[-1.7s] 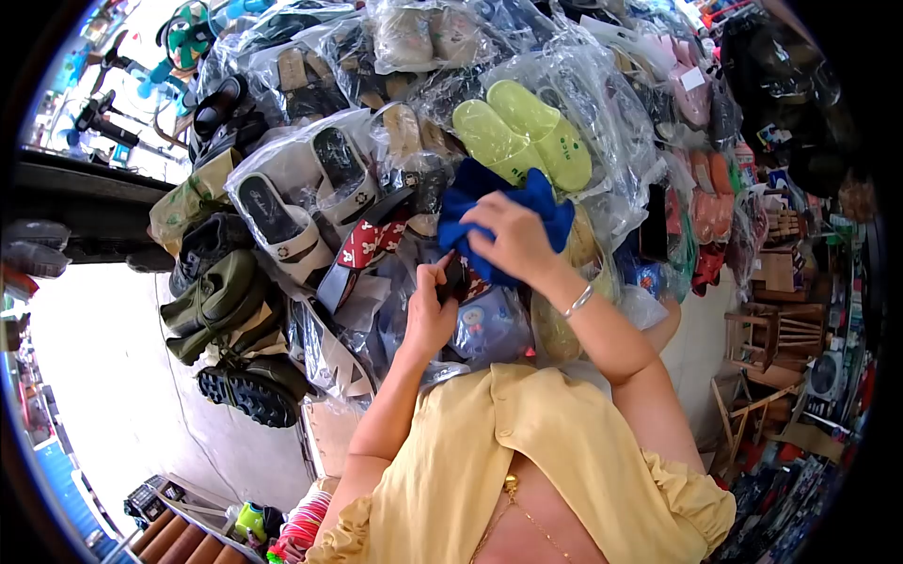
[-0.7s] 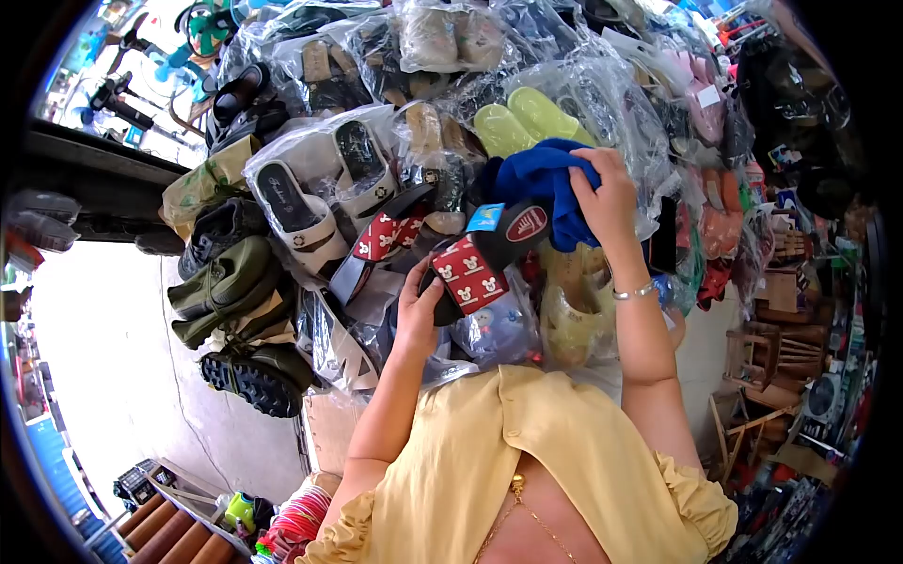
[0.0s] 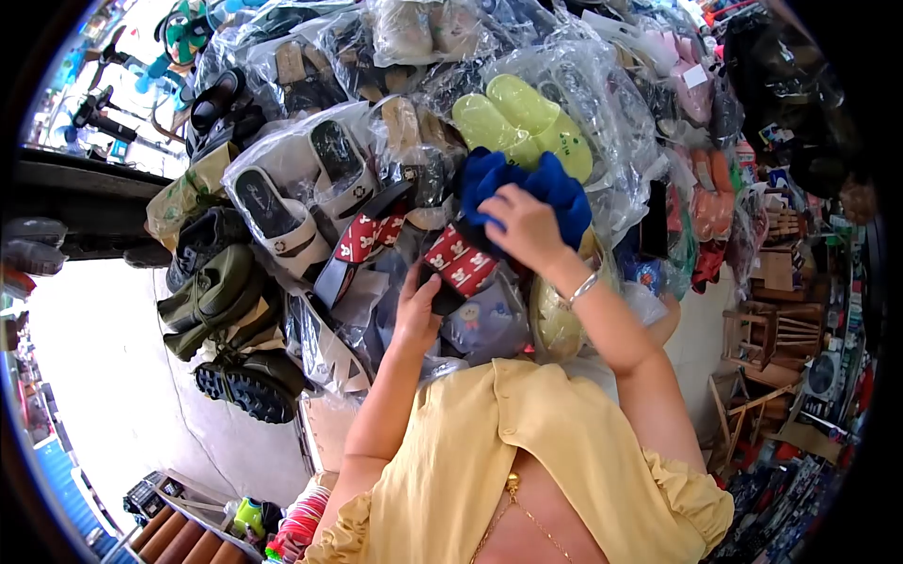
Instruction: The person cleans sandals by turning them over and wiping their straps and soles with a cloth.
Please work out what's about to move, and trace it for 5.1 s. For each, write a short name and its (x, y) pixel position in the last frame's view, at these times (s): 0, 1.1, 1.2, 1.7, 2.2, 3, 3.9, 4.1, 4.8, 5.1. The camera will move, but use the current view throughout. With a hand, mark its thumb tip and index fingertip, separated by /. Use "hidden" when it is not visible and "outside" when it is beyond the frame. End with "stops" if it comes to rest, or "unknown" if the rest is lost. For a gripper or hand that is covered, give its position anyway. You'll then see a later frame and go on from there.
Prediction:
blue cloth: (528, 197) (512, 210) (511, 224) (494, 216) (496, 210) (497, 204) (501, 217) (496, 213) (493, 212) (500, 216)
black sandal with red patterned strap: (468, 257) (457, 267) (438, 275) (436, 269) (442, 254) (429, 277) stops
black sandal with red patterned strap: (363, 243) (363, 243) (363, 243) (363, 243) (363, 243) (363, 243) (453, 257) stops
left hand: (434, 277)/(429, 256) (435, 279)/(427, 254) (438, 279)/(430, 252) (426, 276)/(427, 256) (419, 270)/(427, 257) (356, 273)/(330, 233) (455, 272)/(432, 239) stops
right hand: (490, 222)/(486, 212) (479, 254)/(480, 243) (470, 292)/(464, 283) (465, 276)/(454, 259) (478, 213)/(471, 196) (483, 218)/(482, 202) (476, 211)/(474, 196) (484, 202)/(481, 182) (484, 176)/(482, 162) (467, 205)/(462, 190)

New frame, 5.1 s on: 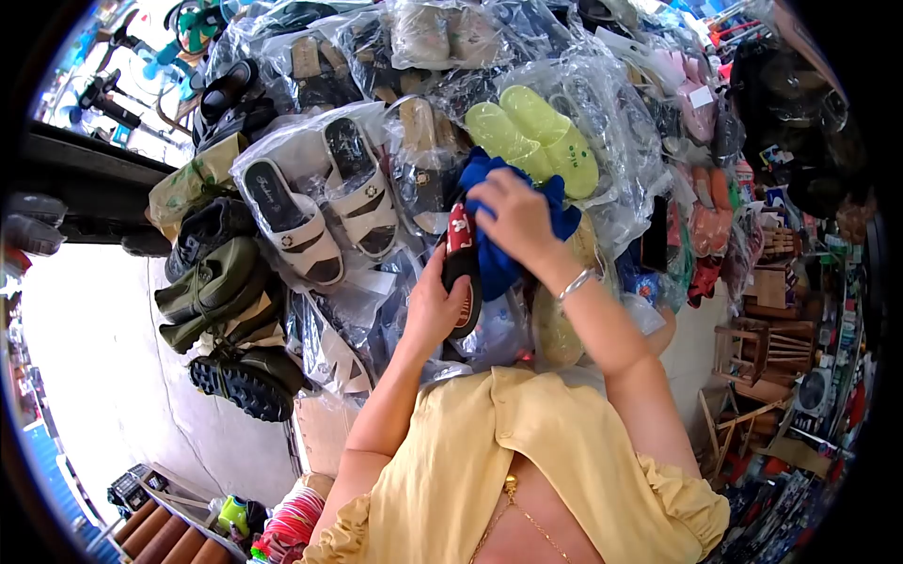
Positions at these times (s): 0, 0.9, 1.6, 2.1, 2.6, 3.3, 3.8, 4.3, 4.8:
blue cloth: (511, 223) (493, 233) (517, 250) (514, 280) (493, 275) (505, 219) (526, 204) (501, 207) (517, 211)
black sandal with red patterned strap: (461, 257) (450, 265) (454, 252) (455, 252) (460, 241) (461, 231) (466, 224) (462, 234) (457, 232)
left hand: (463, 279)/(441, 243) (426, 260)/(436, 244) (422, 261)/(430, 244) (423, 264)/(429, 246) (446, 279)/(428, 246) (441, 272)/(429, 234) (441, 271)/(429, 233) (441, 270)/(427, 235) (431, 272)/(415, 240)
right hand: (479, 211)/(476, 195) (475, 227)/(489, 162) (458, 310)/(443, 272) (453, 361)/(440, 335) (471, 295)/(467, 258) (521, 199)/(517, 150) (529, 202)/(533, 152) (497, 226)/(489, 177) (512, 204)/(513, 162)

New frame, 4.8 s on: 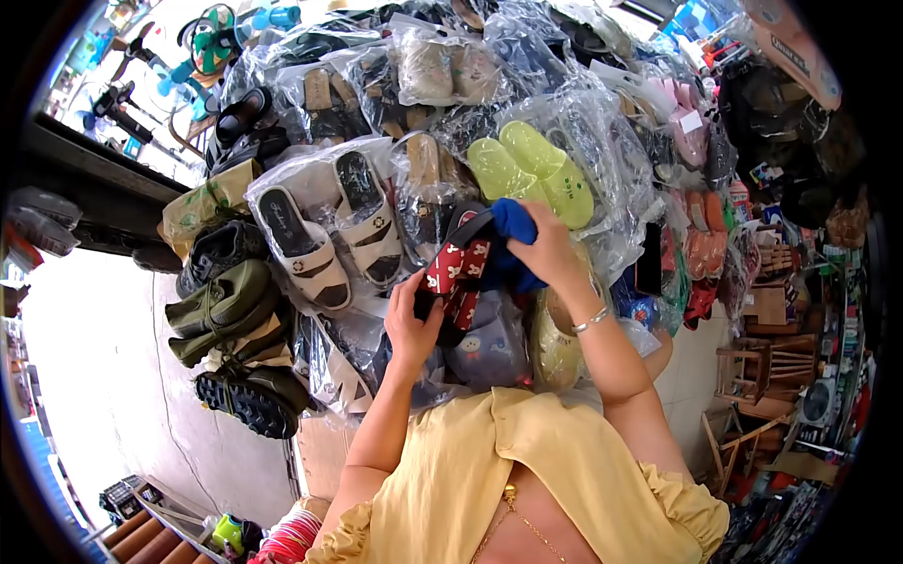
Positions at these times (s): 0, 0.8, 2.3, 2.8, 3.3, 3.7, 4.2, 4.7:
blue cloth: (514, 243) (515, 243) (469, 271) (478, 305) (472, 305) (482, 296) (478, 289) (482, 278)
black sandal with red patterned strap: (459, 262) (458, 251) (453, 255) (439, 255) (433, 253) (425, 241) (399, 247) (390, 254)
left hand: (433, 300)/(419, 269) (440, 274)/(442, 246) (432, 265)/(457, 264) (427, 272)/(460, 269) (427, 258)/(449, 255) (429, 248)/(444, 242) (396, 249)/(414, 230) (348, 274)/(383, 253)
right hand: (509, 236)/(510, 196) (510, 246)/(509, 203) (466, 290)/(442, 256) (467, 341)/(438, 307) (468, 354)/(442, 316) (469, 342)/(445, 312) (453, 329)/(428, 310) (450, 307)/(429, 275)

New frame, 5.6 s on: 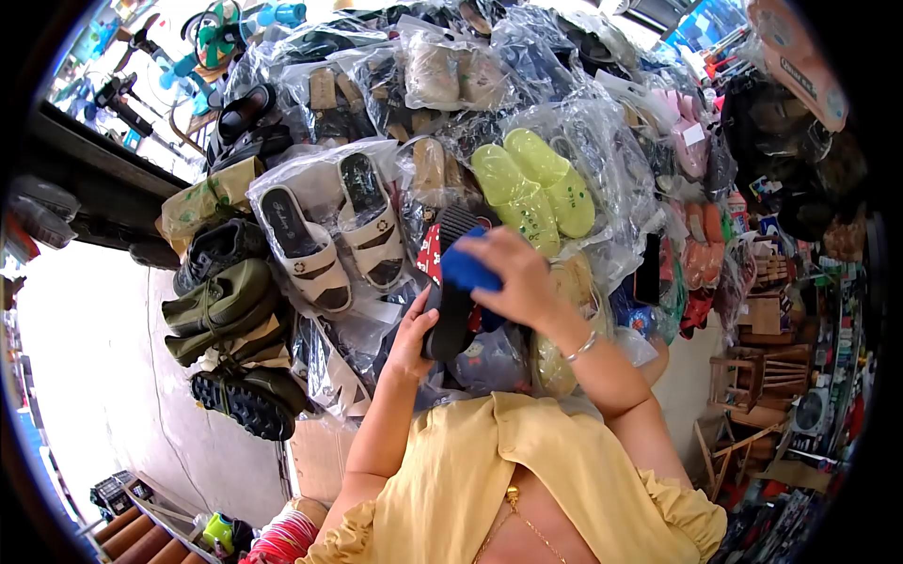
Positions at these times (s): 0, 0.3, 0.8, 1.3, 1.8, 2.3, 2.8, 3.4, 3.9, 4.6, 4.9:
blue cloth: (477, 271) (507, 242) (544, 242) (513, 256) (535, 243) (506, 241) (527, 253) (529, 258) (530, 254) (509, 247) (497, 221)
black sandal with red patterned strap: (450, 285) (456, 284) (471, 272) (470, 282) (460, 268) (467, 277) (472, 273) (477, 268) (475, 260) (466, 275) (470, 267)
left hand: (438, 310)/(442, 281) (439, 324)/(439, 289) (457, 330)/(464, 291) (464, 338)/(476, 310) (445, 324)/(445, 295) (456, 326)/(449, 303) (463, 325)/(458, 289) (469, 268)/(480, 255) (456, 220)/(489, 215) (421, 236)/(484, 222) (427, 233)/(487, 221)
right hand: (477, 286)/(462, 243) (493, 234)/(493, 192) (545, 212)/(561, 179) (503, 257)/(497, 224) (537, 216)/(546, 180) (494, 239)/(495, 214) (523, 202)/(522, 199) (528, 209)/(522, 206) (526, 213)/(522, 204) (478, 262)/(478, 236) (486, 234)/(491, 206)

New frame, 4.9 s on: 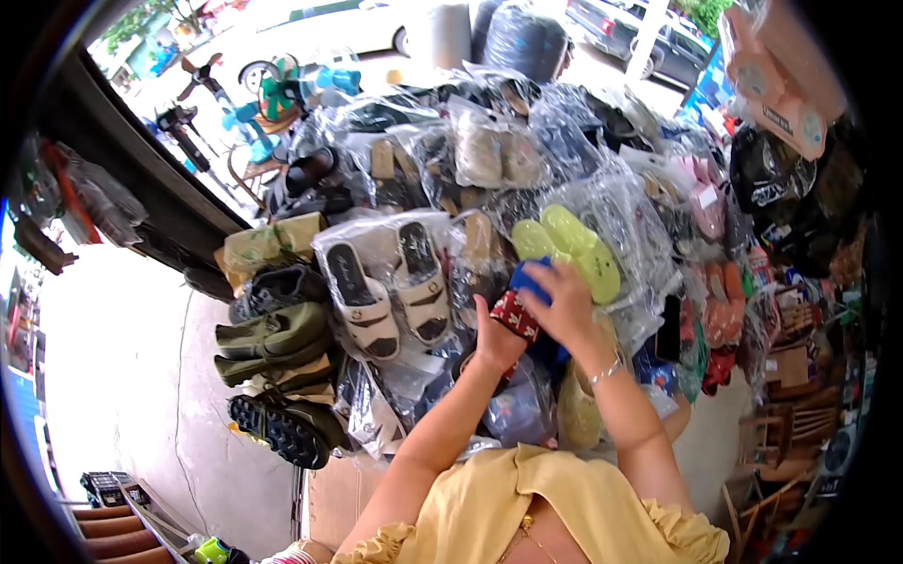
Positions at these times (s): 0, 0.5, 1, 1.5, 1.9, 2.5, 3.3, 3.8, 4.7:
blue cloth: (532, 282) (551, 305) (552, 294) (550, 297) (537, 291) (534, 320) stops
left hand: (472, 293)/(524, 285) (481, 294)/(525, 289) (489, 291)/(531, 289) (483, 289)/(526, 285) (476, 289)/(526, 282) (488, 470)/(497, 471) (518, 440)/(512, 440) (506, 450)/(500, 444) (369, 454)/(366, 452)
right hand: (523, 293)/(528, 269) (509, 324)/(510, 301) (521, 297)/(523, 282) (537, 270)/(539, 256) (518, 298)/(520, 280) (513, 299)/(513, 281) (512, 299)/(513, 282) (513, 297)/(513, 280) (518, 305)/(516, 288)

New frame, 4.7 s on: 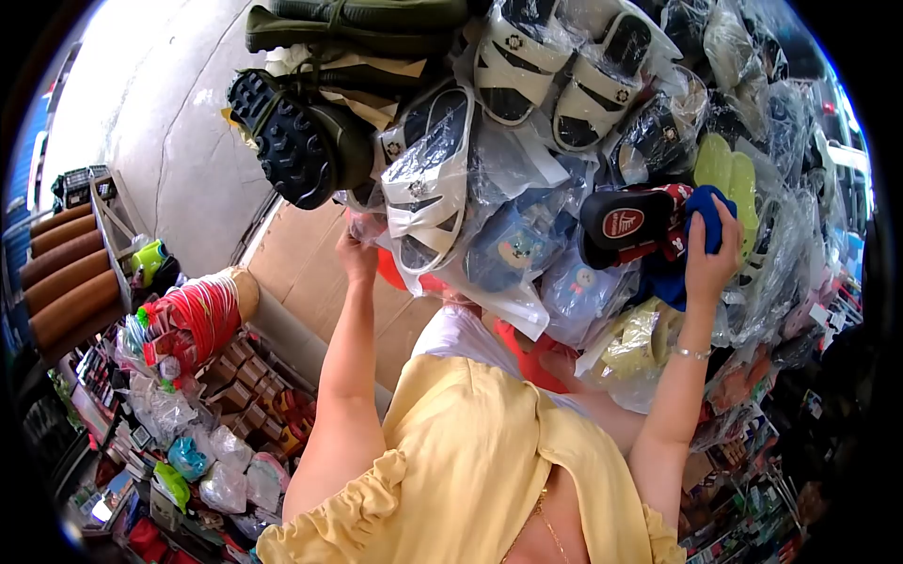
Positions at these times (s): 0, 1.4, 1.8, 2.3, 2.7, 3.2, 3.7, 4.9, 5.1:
blue cloth: (689, 243) (678, 255) (690, 260) (714, 251) (728, 250) (717, 246) (719, 237) (715, 242) (742, 219)
black sandal with red patterned strap: (641, 219) (641, 219) (641, 219) (641, 219) (666, 231) (642, 228) (655, 228) (654, 227) (661, 224)
left hand: (371, 222)/(369, 218) (403, 221)/(412, 219) (399, 233)/(409, 234) (451, 262)/(449, 282) (640, 256)/(665, 231) (632, 252)/(654, 223) (638, 257)/(655, 226) (637, 248)/(652, 222) (636, 248)/(650, 222)
right hand: (697, 213)/(712, 197) (685, 225)/(694, 204) (701, 231)/(712, 210) (727, 219)/(741, 205) (735, 229)/(746, 221) (687, 218)/(701, 201) (710, 216)/(726, 207) (694, 214)/(711, 200) (730, 209)/(746, 201)

